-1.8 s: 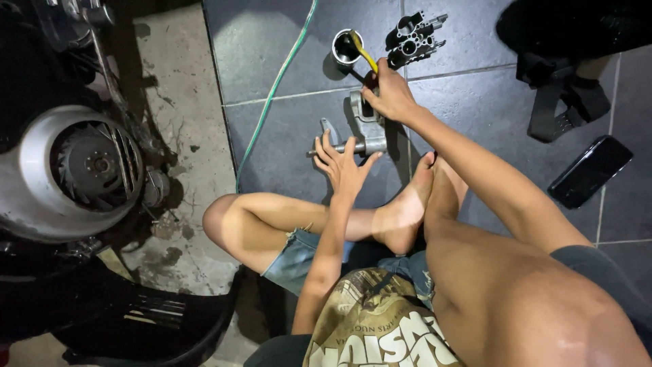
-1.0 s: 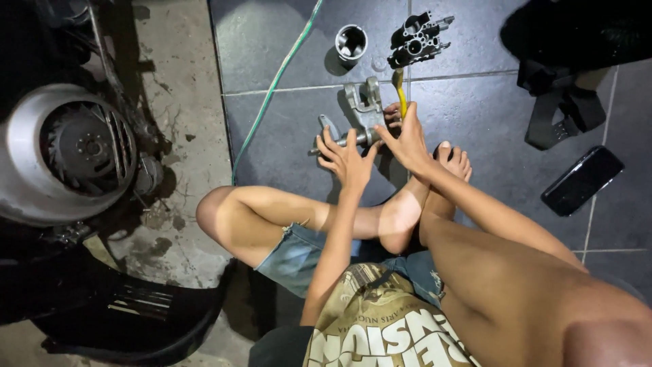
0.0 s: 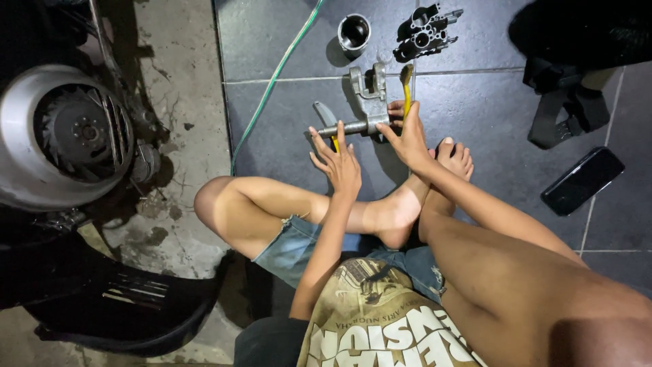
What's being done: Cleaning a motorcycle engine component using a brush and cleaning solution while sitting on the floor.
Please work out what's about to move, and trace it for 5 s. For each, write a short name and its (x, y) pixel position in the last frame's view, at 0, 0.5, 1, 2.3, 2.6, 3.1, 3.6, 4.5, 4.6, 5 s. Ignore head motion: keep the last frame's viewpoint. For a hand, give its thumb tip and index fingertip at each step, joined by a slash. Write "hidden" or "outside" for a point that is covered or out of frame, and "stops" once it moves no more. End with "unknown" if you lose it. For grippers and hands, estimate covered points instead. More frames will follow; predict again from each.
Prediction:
yellow toothbrush: (407, 103) (423, 111) (399, 136) (398, 127) (392, 133) (409, 125) (417, 121) (418, 118) (411, 107) (423, 119)
left hand: (350, 144)/(339, 122) (350, 146)/(329, 143) (379, 141)/(348, 124) (378, 134)/(361, 125) (379, 135)/(362, 131) (381, 135)/(361, 122) stops
right hand: (378, 123)/(401, 110) (418, 120)/(421, 117) (409, 149)/(401, 128) (413, 134)/(394, 124) (396, 139)/(386, 124) (394, 129)/(397, 124) (400, 123)/(395, 115) (401, 120)/(395, 114) (400, 110)/(391, 108) (412, 118)/(400, 115)

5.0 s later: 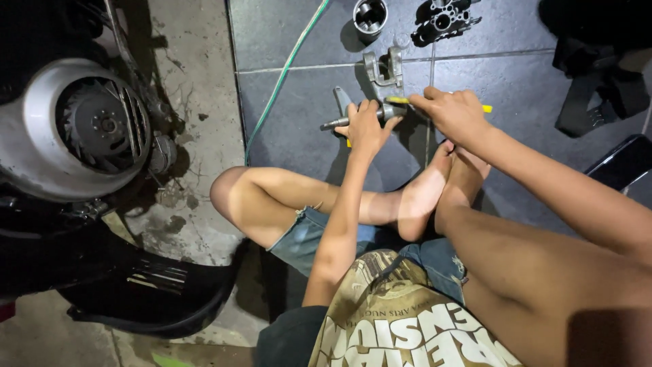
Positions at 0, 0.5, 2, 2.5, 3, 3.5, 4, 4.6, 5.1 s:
yellow toothbrush: (438, 104) (429, 108) (430, 92) (416, 88) (416, 90) (425, 94) (429, 111) (432, 125) (427, 116)
right hand: (426, 104)/(413, 100) (417, 108)/(405, 102) (418, 94)/(403, 91) (403, 95)/(393, 93) (408, 97)/(394, 90) (415, 99)/(402, 94) (420, 113)/(404, 104) (420, 122)/(409, 113) (413, 116)/(408, 103)

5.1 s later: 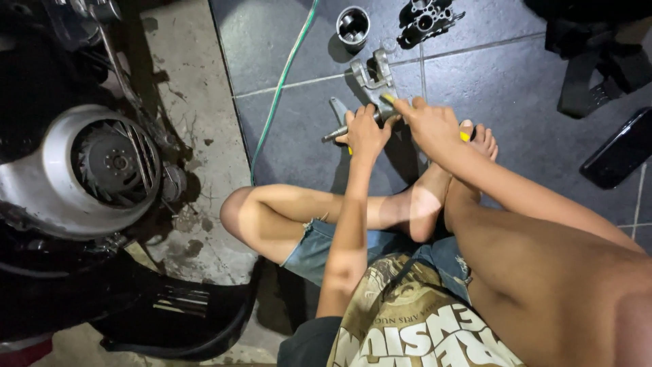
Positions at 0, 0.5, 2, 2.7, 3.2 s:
yellow toothbrush: (425, 116) (414, 123) (426, 109) (416, 114) (402, 116)
right hand: (411, 118)/(404, 105) (403, 121)/(392, 110) (415, 110)/(401, 100) (417, 120)/(408, 109) (405, 120)/(389, 113)

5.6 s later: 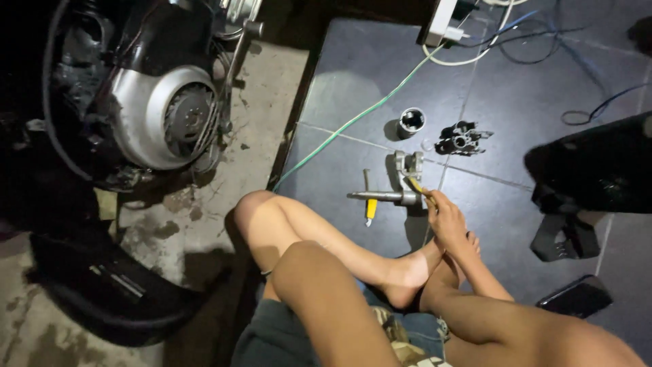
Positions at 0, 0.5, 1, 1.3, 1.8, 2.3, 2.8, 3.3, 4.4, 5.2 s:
yellow toothbrush: (424, 192) (438, 190) (433, 200) (442, 203) (448, 207) (452, 202) (454, 203) (432, 195) (429, 196) (435, 210)
right hand: (425, 201)/(424, 196) (438, 198)/(436, 193) (434, 209)/(433, 199) (439, 206)/(436, 196) (444, 210)/(434, 201) (449, 211)/(438, 198) (451, 216)/(439, 200) (429, 203)/(419, 191) (427, 200)/(419, 191) (434, 212)/(428, 207)

